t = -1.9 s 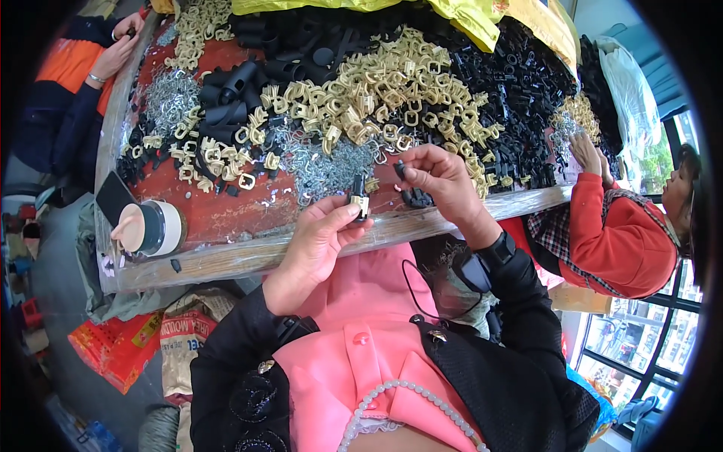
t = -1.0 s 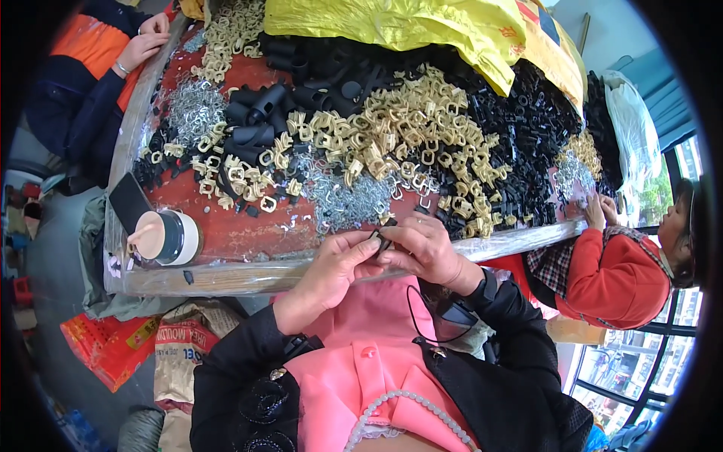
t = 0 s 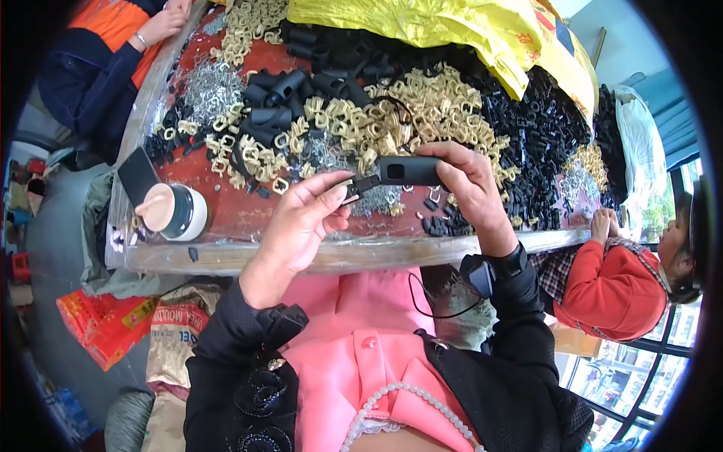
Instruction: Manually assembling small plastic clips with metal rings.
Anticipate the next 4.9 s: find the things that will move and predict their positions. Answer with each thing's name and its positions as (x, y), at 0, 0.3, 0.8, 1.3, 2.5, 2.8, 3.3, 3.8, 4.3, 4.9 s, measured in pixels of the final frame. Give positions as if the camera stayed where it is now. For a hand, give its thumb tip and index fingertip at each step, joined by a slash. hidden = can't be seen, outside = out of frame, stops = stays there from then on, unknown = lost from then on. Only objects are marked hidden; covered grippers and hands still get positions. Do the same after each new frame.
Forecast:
black plastic insert with beige clip: (358, 188) (366, 211) (365, 221) hidden hidden hidden hidden hidden hidden hidden
black tubular plastic housing: (410, 171) (407, 211) (398, 224) (408, 251) (506, 339) hidden hidden hidden hidden hidden
black plastic insert with stem: hidden hidden hidden hidden hidden hidden hidden hidden (412, 193) (420, 209)
left hand: (340, 187)/(348, 176) (360, 212)/(366, 196) (370, 219)/(371, 209) (387, 234)/(382, 211) (415, 243)/(410, 213) (421, 250)/(421, 217) (414, 245)/(416, 216) (412, 236)/(410, 215) (405, 210)/(400, 202) (408, 242)/(402, 213)
right hand: (437, 165)/(421, 156) (438, 210)/(421, 195) (419, 225)/(408, 209) (407, 286)/(375, 222) (503, 340)/(508, 326) (519, 186)/(522, 179) (502, 147)/(505, 142) (508, 135)/(512, 132) (430, 201)/(427, 188) (423, 203)/(422, 195)

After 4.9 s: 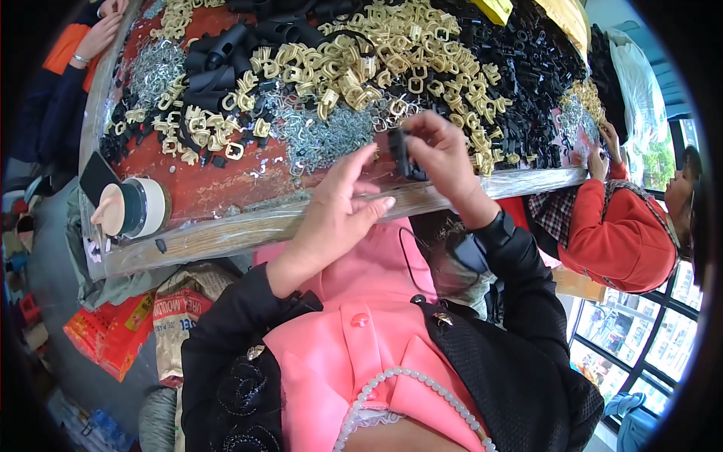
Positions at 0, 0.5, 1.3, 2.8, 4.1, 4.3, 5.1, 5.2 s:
black plastic insert with stem: (399, 150) (326, 161) (331, 162) (369, 176) stops
left hand: (385, 191)/(376, 158) (341, 176)/(334, 162) (324, 165)/(337, 172) (351, 178)/(368, 171) (357, 191)/(368, 183) stops
right hand: (401, 144)/(399, 135) (401, 142)/(400, 136) (397, 136)/(398, 132) (381, 183)/(377, 181) (405, 147)/(408, 141) (415, 125)/(413, 110) (434, 128)/(434, 120) (429, 128)/(430, 122)

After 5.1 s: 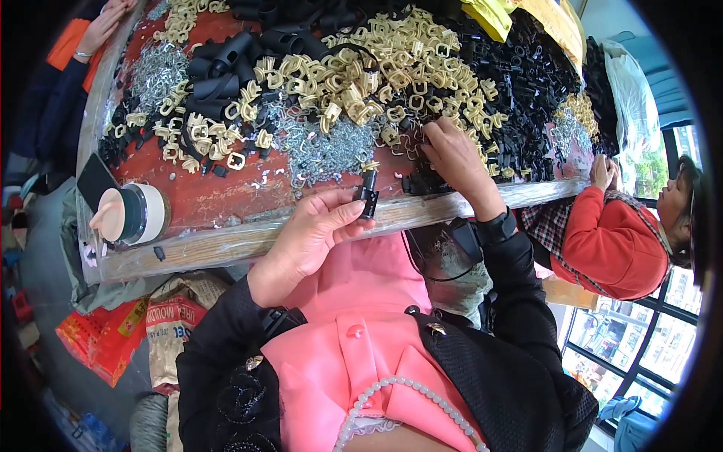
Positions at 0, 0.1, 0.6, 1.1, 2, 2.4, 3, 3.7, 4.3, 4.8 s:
black plastic insert with stem: (367, 195) (367, 196) (367, 193) (362, 178) (356, 181) (370, 193) (370, 197) (366, 192) (380, 195) (364, 199)
U-shaped metal ring: hidden hidden (422, 138) (389, 177) (357, 193) hidden hidden (368, 202) hidden hidden
beige plastic clip: hidden hidden hidden hidden hidden hidden (434, 156) (428, 153) (387, 206) (366, 204)
left hand: (355, 205)/(364, 199) (357, 204)/(364, 200) (356, 202)/(364, 196) (348, 190)/(360, 180) (341, 192)/(352, 181) (354, 204)/(367, 189) (361, 209)/(370, 199) (356, 204)/(364, 194) (363, 206)/(374, 199) (356, 202)/(366, 201)
right hand: (430, 142)/(431, 135) (426, 143)/(427, 137) (430, 131)/(430, 130) (397, 170)/(393, 179) (390, 190)/(395, 187) (384, 206)/(392, 197) (390, 210)/(395, 192) (427, 157)/(436, 155) (394, 194)/(393, 191) (422, 175)/(424, 161)

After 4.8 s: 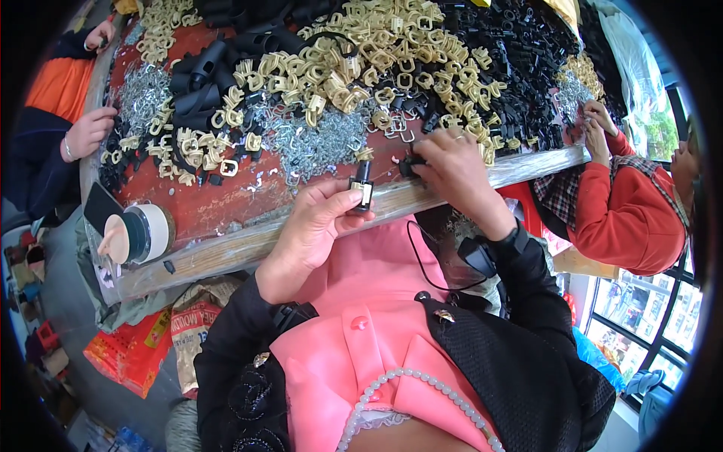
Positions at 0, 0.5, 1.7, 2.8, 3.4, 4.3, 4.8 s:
black plastic insert with stem: (361, 188) (359, 181) (359, 175) (365, 171) (370, 173) (358, 171) (345, 166)
beige plastic clip: (361, 194) (361, 189) (359, 183) (371, 179) (373, 182) (354, 175) (340, 170)
small black plastic button: hidden (422, 126) hidden (392, 173) (378, 178) hidden hidden
left hand: (353, 192)/(364, 190) (354, 186)/(364, 183) (347, 184)/(359, 175) (364, 185)/(366, 169) (368, 190)/(371, 174) (351, 180)/(365, 170) (335, 170)/(344, 161)
right hand: (422, 155)/(422, 141) (429, 132)/(425, 127) (391, 193)/(378, 165) (400, 170)/(387, 171) (386, 186)/(393, 191) (396, 79)/(395, 59) outside

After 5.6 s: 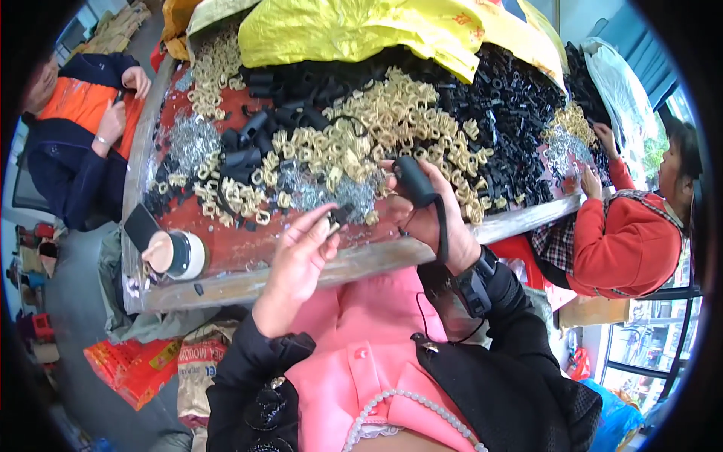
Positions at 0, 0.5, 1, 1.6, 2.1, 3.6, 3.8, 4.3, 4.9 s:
black plastic insert with stem: (338, 218) (347, 232) (352, 250) (358, 262) hidden hidden hidden hidden hidden
black tubular housing with strap: (413, 182) (385, 239) (375, 250) (379, 260) (374, 262) hidden hidden hidden hidden
black plastic insert with stem: hidden hidden hidden hidden hidden (491, 132) (459, 159) (356, 243) (363, 239)
left hand: (324, 222)/(334, 205) (335, 232)/(340, 224) (349, 247)/(354, 240) (355, 259)/(362, 254) (364, 252)/(370, 249) (387, 249)/(382, 226) (384, 232)/(388, 221) (358, 242)/(368, 230) (348, 239)/(366, 230)
right hand: (425, 158)/(396, 163) (376, 262)/(371, 228) (381, 264)/(362, 234) (381, 274)/(366, 246) (368, 276)/(358, 238) (493, 142)/(491, 127) (460, 179)/(456, 159) (407, 215)/(400, 206) (406, 209)/(407, 205)

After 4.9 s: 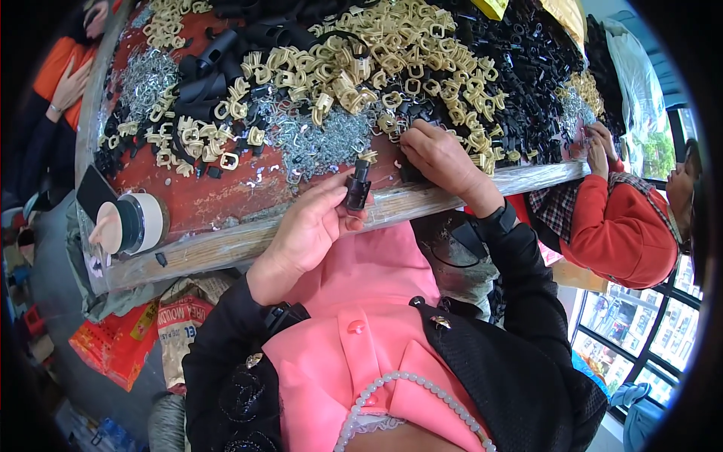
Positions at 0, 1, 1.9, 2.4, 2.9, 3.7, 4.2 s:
black plastic insert with stem: (358, 185) (375, 197) (365, 183) (366, 181) (364, 184) (368, 187) (349, 177)
U-shaped metal ring: hidden hidden (405, 138) (386, 178) (367, 194) (357, 190) (351, 188)
left hand: (339, 186)/(360, 174) (369, 206)/(382, 198) (351, 192)/(365, 186) (349, 189)/(365, 182) (347, 191)/(363, 183) (354, 196)/(366, 190) (338, 189)/(347, 181)
right hand: (409, 149)/(410, 145) (384, 212)/(383, 205) (413, 137)/(412, 139) (399, 173)/(394, 177) (380, 191)/(381, 191) (381, 208)/(381, 196) (371, 173)/(374, 156)

